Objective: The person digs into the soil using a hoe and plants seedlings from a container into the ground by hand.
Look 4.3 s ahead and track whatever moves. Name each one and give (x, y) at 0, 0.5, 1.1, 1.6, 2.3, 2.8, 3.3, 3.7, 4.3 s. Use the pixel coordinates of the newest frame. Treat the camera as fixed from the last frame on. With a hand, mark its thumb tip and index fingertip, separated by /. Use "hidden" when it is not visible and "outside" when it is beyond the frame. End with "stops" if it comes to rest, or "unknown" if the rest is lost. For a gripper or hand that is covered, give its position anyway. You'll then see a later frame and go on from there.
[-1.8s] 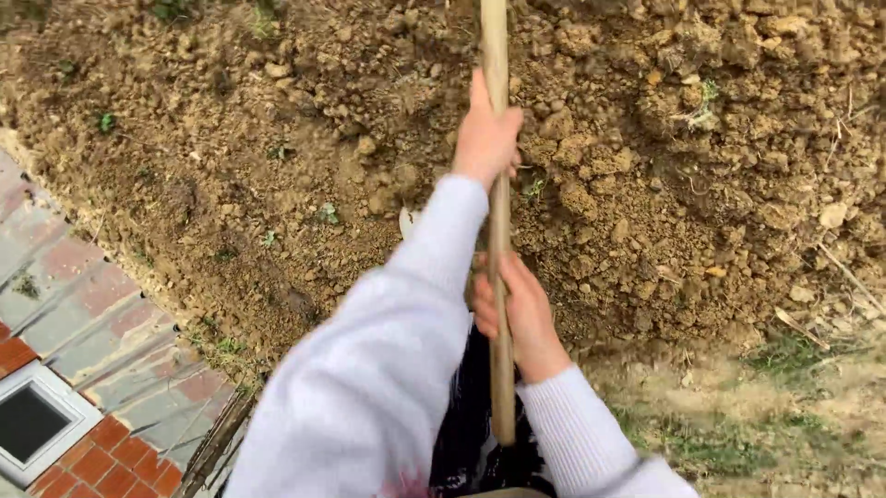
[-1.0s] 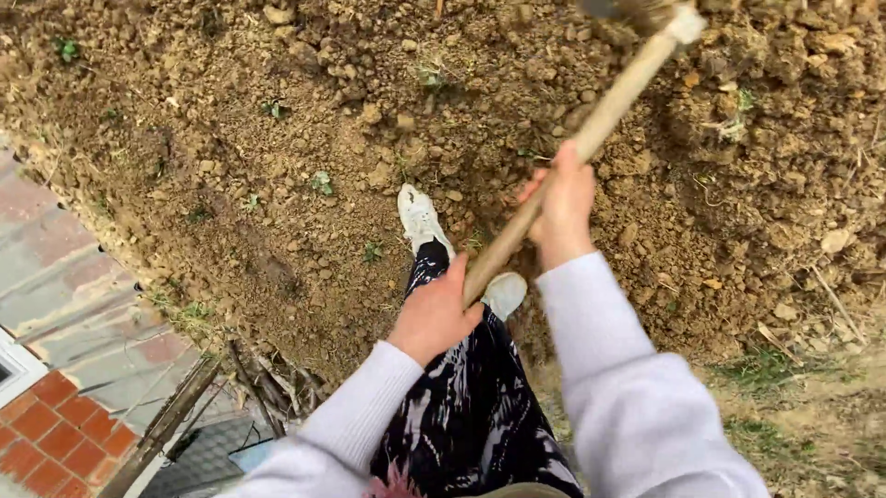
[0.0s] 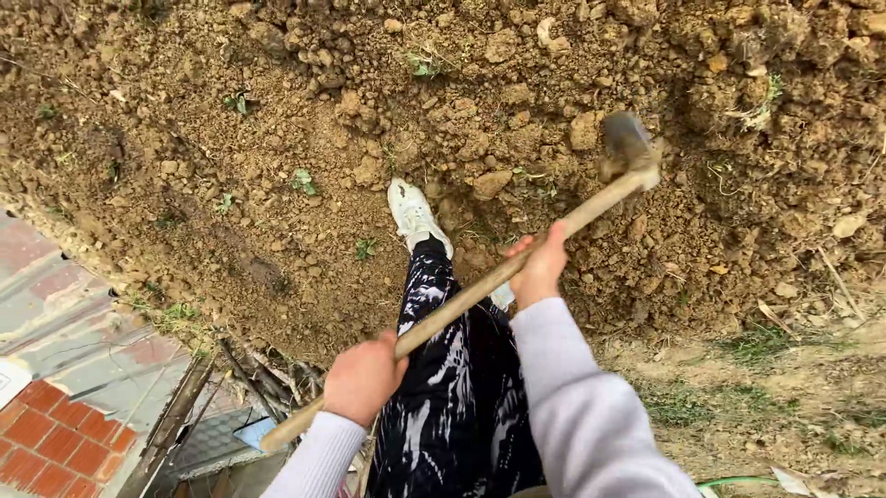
long wooden-handled hoe: (478, 290) (473, 330) (441, 326) (460, 342) (515, 344) (506, 347) (593, 330) (569, 339) (587, 282)
left hand: (403, 362)/(388, 361) (384, 398)/(373, 397) (352, 426)/(336, 420) (384, 389)/(375, 379) (455, 360)/(447, 361) (419, 419)/(406, 410) (546, 362)/(532, 357) (456, 393)/(446, 389) (481, 406)/(473, 386)
right hand: (559, 226)/(538, 234) (553, 275)/(536, 277) (487, 279)/(473, 289) (535, 288)/(516, 292) (609, 307)/(595, 311) (560, 307)/(547, 308) (661, 295)/(662, 305) (616, 308)/(622, 308) (572, 271)/(590, 270)

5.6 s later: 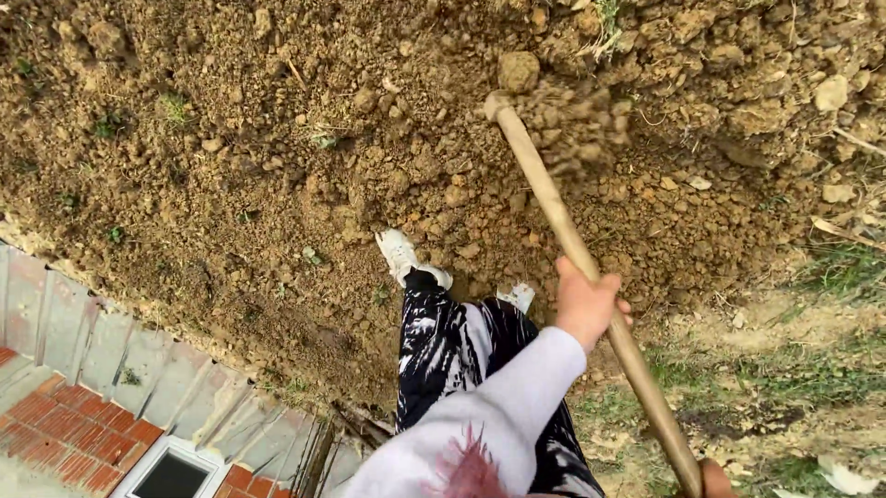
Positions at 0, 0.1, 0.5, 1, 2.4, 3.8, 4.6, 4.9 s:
long wooden-handled hoe: (595, 284) (574, 281) (451, 127) (658, 360) (556, 236) (485, 211) (471, 284) (453, 193)
left hand: (609, 278)/(586, 261) (590, 275)/(559, 254) (474, 81)/(437, 81) (682, 325)/(660, 307) (607, 259)/(588, 248) (501, 216)/(493, 215) (453, 271)/(443, 266) (418, 187)/(408, 177)

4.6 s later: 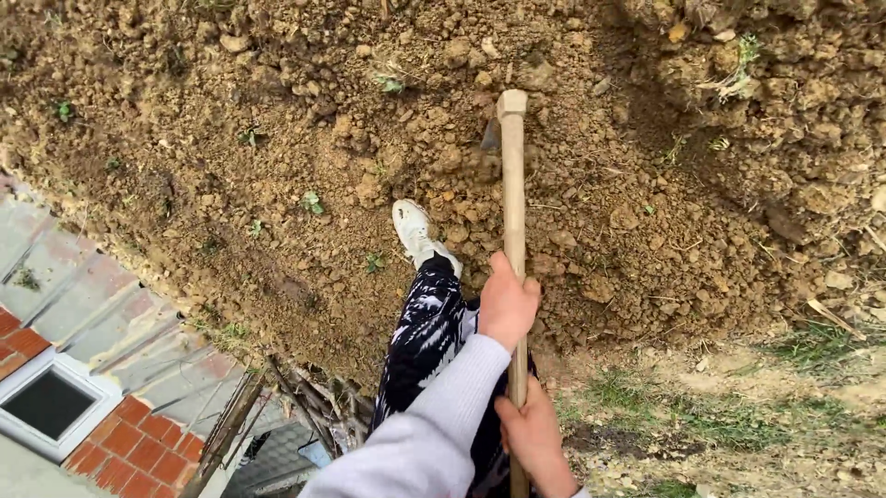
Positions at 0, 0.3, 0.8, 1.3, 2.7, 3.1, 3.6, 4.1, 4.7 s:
long wooden-handled hoe: (515, 284) (534, 189) (442, 219) (516, 215) (622, 343) (622, 343) (622, 343) (622, 343) hidden
small grey-green weed tuft: (392, 84) (392, 84) (392, 84) (392, 84) (392, 84) (392, 84) (392, 84) (433, 114) (500, 103)
left hand: (529, 272)/(516, 264) (543, 181)/(527, 166) (449, 200)/(440, 182) (453, 288)/(442, 256) (457, 239)/(457, 226) (452, 245)/(452, 232) (437, 237)/(440, 226) (415, 231)/(419, 219) (412, 218)/(414, 206)
right hand: (499, 397)/(508, 390) (489, 309)/(493, 304) (442, 342)/(461, 337) (547, 367)/(557, 358) (497, 115)/(483, 69) (500, 97)/(494, 60) (460, 131)/(464, 131) (451, 115)/(459, 120) (512, 101)/(527, 95)

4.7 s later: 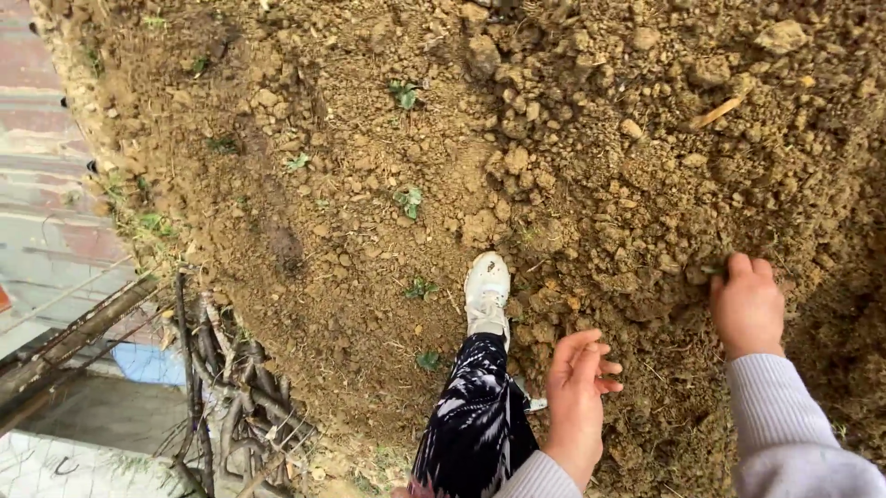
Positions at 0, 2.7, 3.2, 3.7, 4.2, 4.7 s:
right hand: (717, 272)/(727, 273) outside unknown

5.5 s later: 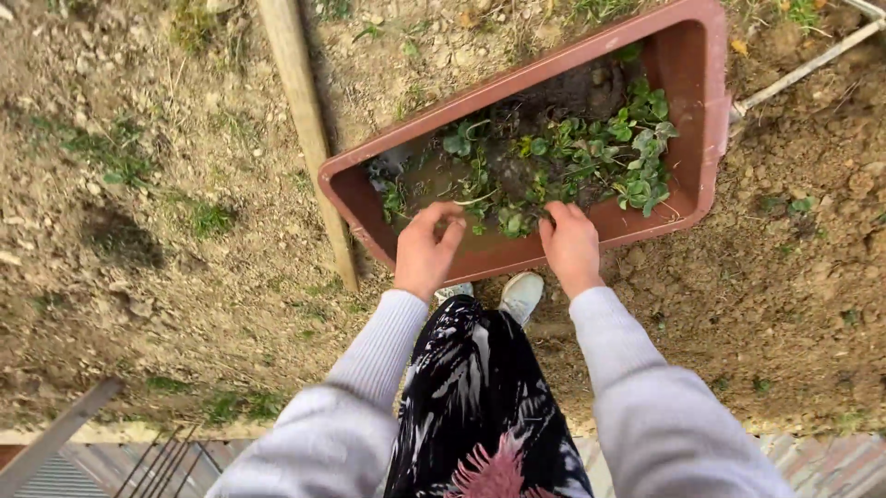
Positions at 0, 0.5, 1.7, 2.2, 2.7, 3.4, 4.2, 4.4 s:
small hand hoe with dark grip: (789, 79) (789, 79) (789, 79) (789, 79) (736, 106) outside outside outside
seedling with round green leaves: hidden (465, 161) (837, 387) (794, 251) (706, 161) outside outside outside
left hand: (466, 224)/(465, 212) (470, 151)/(469, 153) (806, 392)/(788, 381) (785, 270)/(776, 268) (701, 188)/(695, 185) outside/(881, 214) outside outside
right hand: (544, 220)/(545, 209) (596, 282)/(610, 258) (846, 416)/(849, 404) (749, 280)/(754, 271) (648, 124)/(668, 137) (782, 290)/(758, 292) (849, 327)/(812, 318) (847, 320)/(810, 308)

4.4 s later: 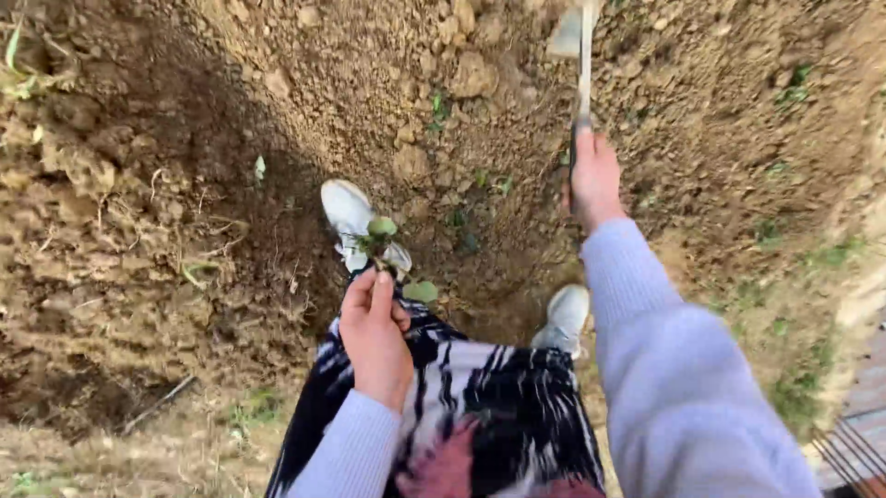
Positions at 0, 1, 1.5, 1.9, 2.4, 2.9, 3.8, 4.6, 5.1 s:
small hand hoe with dark grip: (584, 97) (621, 152) (530, 303) (550, 276) (588, 136) (579, 246) (408, 149) (379, 123) (349, 204)
seedling with round green leaves: (382, 256) (414, 273) (412, 260) (426, 264) (413, 268) (374, 256) (338, 257) (336, 251) (326, 238)
left hand: (384, 279)/(386, 278) (412, 294)/(413, 293) (408, 283)/(409, 283) (422, 282)/(422, 283) (411, 285)/(411, 287) (373, 276)/(375, 276) (346, 279)/(345, 281) (345, 272)/(351, 271) (333, 263)/(338, 264)
right hand: (581, 130)/(576, 144) (614, 169)/(597, 179) (528, 331)/(523, 350) (545, 307)/(545, 307) (581, 155)/(570, 169) (579, 277)/(565, 301) (436, 194)/(432, 215) (420, 173)/(426, 190) (398, 238)/(428, 225)

